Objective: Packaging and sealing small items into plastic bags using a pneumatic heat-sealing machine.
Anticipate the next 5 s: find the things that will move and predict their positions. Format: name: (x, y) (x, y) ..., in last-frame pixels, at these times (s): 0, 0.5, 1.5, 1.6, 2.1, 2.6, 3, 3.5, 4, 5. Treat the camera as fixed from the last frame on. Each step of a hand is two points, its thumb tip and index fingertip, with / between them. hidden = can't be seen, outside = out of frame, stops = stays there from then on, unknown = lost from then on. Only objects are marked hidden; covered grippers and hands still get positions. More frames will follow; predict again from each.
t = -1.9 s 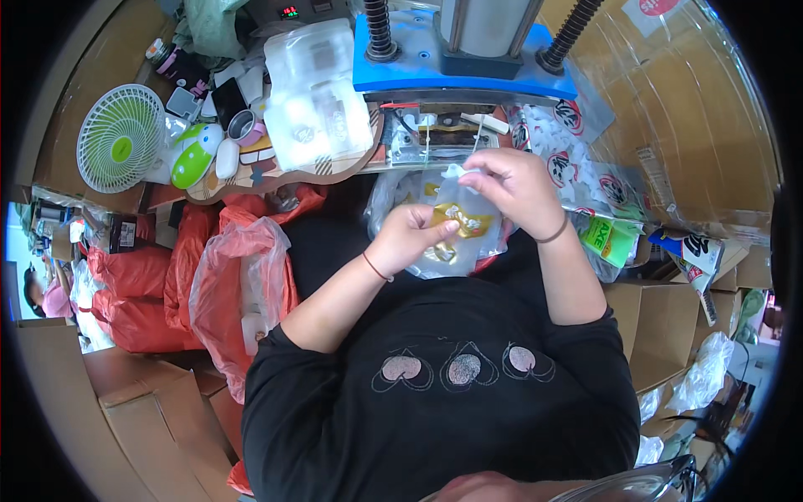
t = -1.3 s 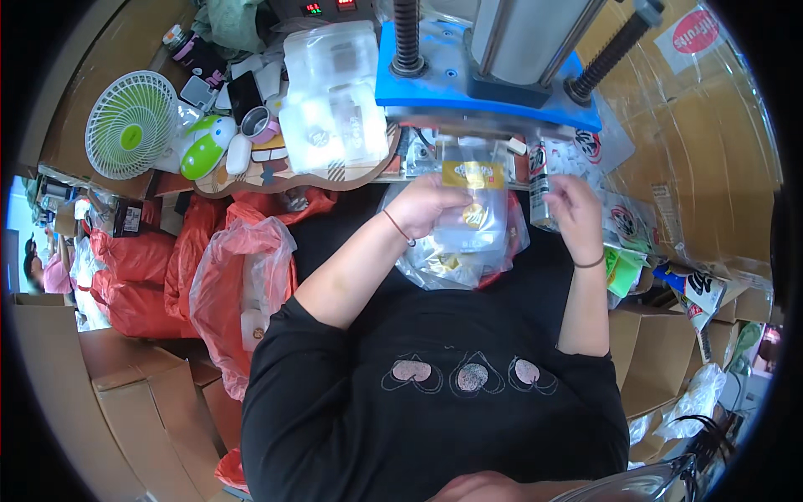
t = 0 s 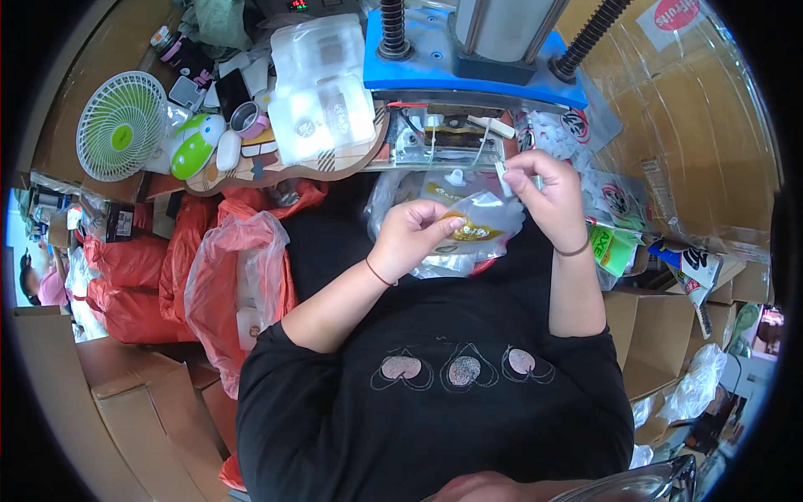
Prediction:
clear pouch with gold label: (474, 228) (467, 222) (462, 173) (462, 173) hidden hidden hidden hidden hidden hidden
clear pouch with gold label: (324, 120) (324, 120) (428, 203) (454, 210) (461, 218) (449, 208) (465, 181) (463, 169) (463, 169) hidden
clear pouch with gold label: hidden hidden hidden hidden (329, 119) (329, 119) (329, 119) (329, 119) (437, 208) (485, 227)
white plastic spout: (504, 178) (477, 168) hidden hidden hidden hidden hidden hidden hidden hidden
white plastic spout: hidden hidden (486, 196) (483, 177) (475, 171) (449, 164) (465, 129) hidden hidden hidden
white plastic spout: hidden hidden hidden hidden hidden hidden hidden hidden (495, 208) (506, 175)
red basin lined with clear bag: (439, 226) (439, 226) (439, 226) (439, 226) (439, 226) (456, 211) (448, 207) (443, 209) stops
left hand: (456, 222)/(459, 220) (464, 219)/(470, 211) (416, 208)/(407, 212) (428, 223)/(421, 227) (456, 227)/(464, 224) (438, 218)/(443, 214) (461, 187)/(468, 181) (371, 127)/(339, 91) (429, 206)/(420, 209) (484, 223)/(490, 223)
right hand: (505, 177)/(506, 173) (564, 174)/(570, 160) (492, 200)/(492, 190) (486, 187)/(485, 176) (541, 218)/(541, 218) (511, 179)/(526, 159) (439, 230)/(431, 216) (466, 258)/(467, 247) (497, 200)/(496, 198) (507, 168)/(502, 162)

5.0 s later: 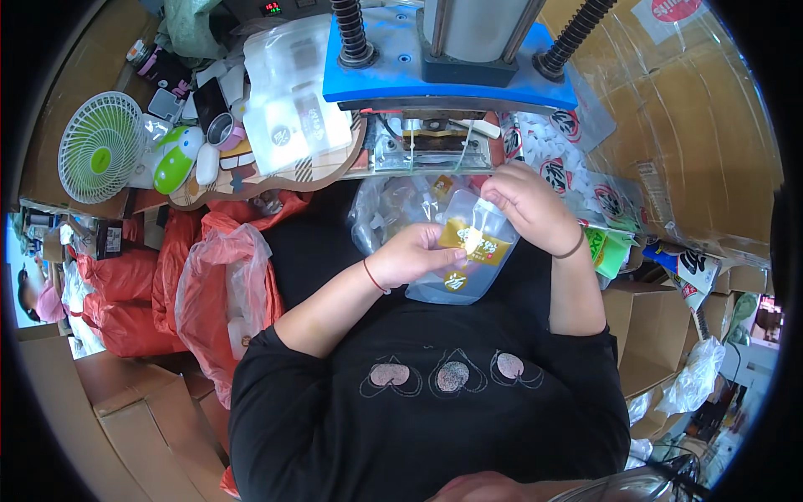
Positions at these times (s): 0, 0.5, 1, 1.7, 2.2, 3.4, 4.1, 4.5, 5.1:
clear pouch with gold label: (467, 251) (437, 207) (437, 198) hidden hidden hidden hidden hidden hidden
clear pouch with gold label: (299, 128) (299, 128) (295, 138) (438, 245) (441, 228) hidden hidden hidden hidden
clear pouch with gold label: hidden hidden hidden (283, 144) (283, 144) (437, 259) (434, 199) (434, 199) hidden
clear pouch with gold label: hidden hidden hidden hidden hidden (285, 142) (285, 142) (369, 225) (441, 258)
white plastic spout: (487, 202) (430, 144) hidden hidden hidden hidden hidden hidden hidden
white plastic spout: hidden hidden (537, 163) (456, 194) (445, 168) hidden hidden hidden hidden
white plastic spout: hidden hidden hidden hidden hidden hidden hidden (463, 219) (458, 193)
left hand: (462, 254)/(470, 252) (425, 211)/(434, 203) (329, 179)/(308, 142) (429, 247)/(430, 249) (430, 235)/(436, 230) (426, 247)/(431, 257) (348, 147)/(305, 123) (357, 212)/(364, 214) (447, 259)/(456, 251)
right hand: (488, 196)/(483, 187) (531, 183)/(530, 158) (533, 177)/(540, 162) (462, 192)/(463, 191) (534, 181)/(532, 163) (460, 203)/(457, 190) (545, 179)/(544, 167) (473, 215)/(466, 207) (511, 179)/(506, 155)

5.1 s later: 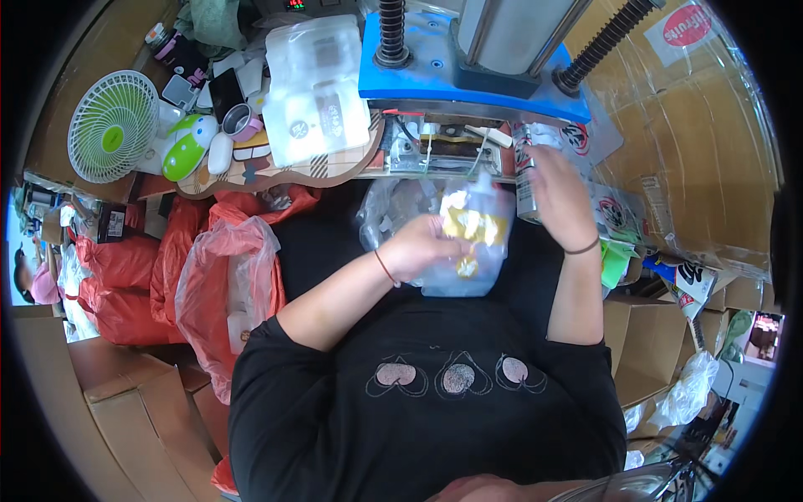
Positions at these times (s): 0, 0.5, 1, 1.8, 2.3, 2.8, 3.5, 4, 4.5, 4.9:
clear pouch with gold label: (469, 241) (461, 183) (461, 183) hidden hidden hidden hidden hidden hidden hidden
clear pouch with gold label: (316, 122) (316, 122) (434, 218) (493, 261) (456, 191) (456, 191) hidden hidden hidden hidden
clear pouch with gold label: hidden hidden (319, 119) (319, 119) (319, 119) (390, 203) (490, 250) (473, 203) (478, 185) (478, 185)
clear pouch with gold label: hidden hidden hidden hidden hidden hidden (323, 115) (323, 115) (322, 122) (427, 217)
white plastic spout: hidden hidden hidden hidden hidden (483, 214) (503, 192) (470, 143) hidden hidden
white plastic spout: hidden hidden hidden hidden hidden hidden hidden hidden (569, 180) (495, 207)
left hand: (470, 246)/(477, 239) (358, 136)/(327, 101) (422, 220)/(416, 223) (487, 258)/(495, 259) (414, 165)/(399, 151) (380, 201)/(386, 201) (470, 247)/(471, 253) (458, 212)/(464, 205) (360, 168)/(345, 124) (419, 218)/(411, 219)
right hand: (533, 173)/(529, 149) (556, 174)/(555, 157) (521, 192)/(512, 181) (528, 206)/(522, 193) (559, 186)/(556, 169) (492, 208)/(486, 202) (511, 195)/(512, 188) (565, 185)/(567, 165) (564, 182)/(573, 174) (500, 210)/(501, 197)

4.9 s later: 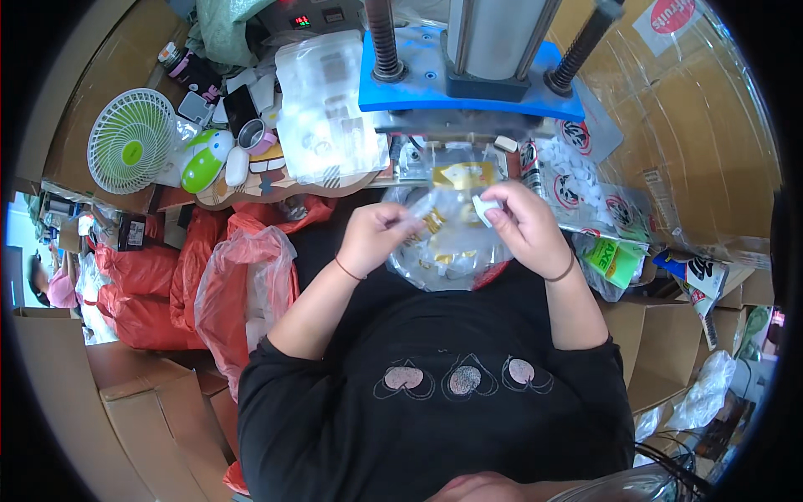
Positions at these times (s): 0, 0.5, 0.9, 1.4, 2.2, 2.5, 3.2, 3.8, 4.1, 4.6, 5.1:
clear pouch with gold label: (427, 223) (482, 250) (475, 239) (462, 197) hidden hidden hidden hidden hidden hidden hidden
clear pouch with gold label: hidden (333, 140) (333, 140) (329, 136) (482, 263) (468, 235) (458, 203) hidden hidden hidden hidden
clear pouch with gold label: hidden hidden hidden hidden (323, 141) (323, 141) (351, 187) (477, 267) (466, 213) (460, 201) hidden
clear pouch with gold label: hidden hidden hidden hidden hidden hidden hidden (322, 142) (322, 142) (326, 141) (448, 233)
white plastic spout: (484, 210) (497, 197) (483, 182) hidden hidden hidden hidden hidden hidden hidden hidden
white plastic spout: hidden hidden hidden (558, 184) (499, 215) (474, 176) hidden hidden hidden hidden hidden
white plastic spout: hidden hidden hidden hidden hidden hidden (552, 193) (494, 218) (462, 159) hidden hidden
left hand: (419, 224)/(412, 226) (473, 253)/(479, 256) (472, 248)/(482, 243) (365, 156)/(339, 121) (473, 260)/(481, 264) (463, 245)/(470, 241) (368, 196)/(370, 181) (473, 258)/(482, 260) (464, 224)/(470, 215) (369, 181)/(352, 144) (437, 237)/(431, 240)
right hand: (489, 212)/(489, 199) (505, 200)/(502, 193) (562, 185)/(565, 163) (556, 197)/(556, 179) (506, 208)/(502, 207) (549, 198)/(547, 177) (550, 202)/(552, 186) (496, 215)/(502, 210) (551, 186)/(555, 167) (549, 185)/(546, 169) (478, 194)/(477, 185)

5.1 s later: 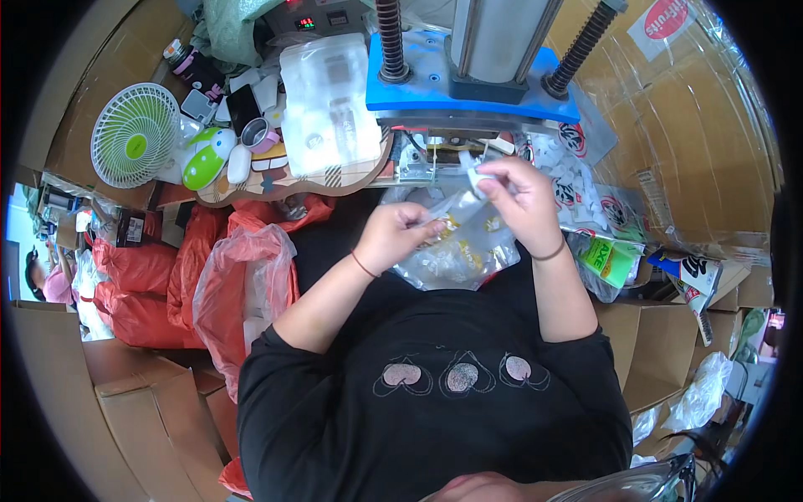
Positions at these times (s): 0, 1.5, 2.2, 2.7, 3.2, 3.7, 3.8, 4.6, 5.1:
clear pouch with gold label: (452, 223) (474, 195) hidden hidden hidden hidden hidden hidden hidden
clear pouch with gold label: (333, 132) (442, 218) (463, 203) (459, 196) hidden hidden hidden hidden hidden
clear pouch with gold label: hidden (332, 130) (332, 130) (352, 151) (459, 220) (459, 196) (454, 191) (465, 176) hidden
clear pouch with gold label: hidden hidden hidden hidden hidden (332, 128) (332, 128) (444, 219) (467, 225)
white plastic spout: (479, 179) (463, 165) hidden hidden hidden hidden hidden hidden hidden
white plastic spout: hidden (519, 192) (463, 150) hidden hidden hidden hidden hidden hidden
white plastic spout: hidden hidden hidden hidden (476, 176) (461, 145) hidden hidden hidden
white plastic spout: hidden hidden hidden hidden hidden hidden hidden (491, 180) (474, 172)
left hand: (440, 228)/(434, 232) (431, 221)/(422, 224) (461, 204)/(466, 198) (373, 191)/(367, 153) (444, 227)/(441, 230) (459, 206)/(466, 198) (454, 192)/(459, 187) (426, 218)/(421, 218) (463, 231)/(471, 224)
right hand: (481, 184)/(480, 177) (525, 183)/(523, 179) (560, 202)/(565, 195) (558, 219)/(558, 210) (485, 178)/(485, 176) (552, 179)/(554, 163) (549, 186)/(551, 169) (492, 186)/(492, 177) (543, 187)/(540, 164)

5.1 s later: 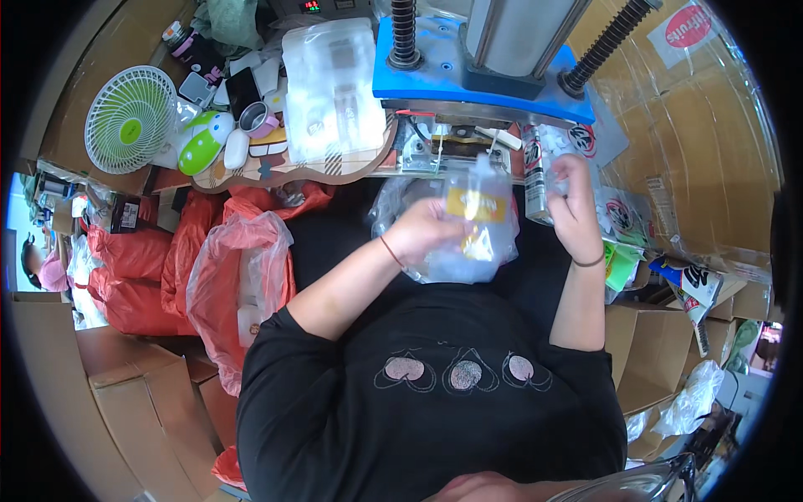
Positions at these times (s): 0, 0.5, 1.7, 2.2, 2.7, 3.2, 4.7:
clear pouch with gold label: (474, 223) (468, 192) hidden hidden hidden hidden hidden
clear pouch with gold label: (335, 119) (337, 122) (465, 189) (464, 188) (464, 188) hidden hidden
red basin lined with clear bag: (443, 228) (443, 228) (443, 228) (443, 228) (454, 242) (501, 241) (536, 239)
left hand: (469, 228)/(477, 222) (370, 166)/(355, 127) (464, 182)/(470, 173) (384, 214)/(373, 212) (394, 240)/(389, 245) (502, 276)/(494, 277) (524, 261)/(520, 230)
right hand: (556, 188)/(554, 164) (540, 205)/(540, 187) (507, 223)/(512, 221) (441, 260)/(434, 242) (523, 209)/(523, 211) (536, 220)/(532, 224) (521, 259)/(520, 255)

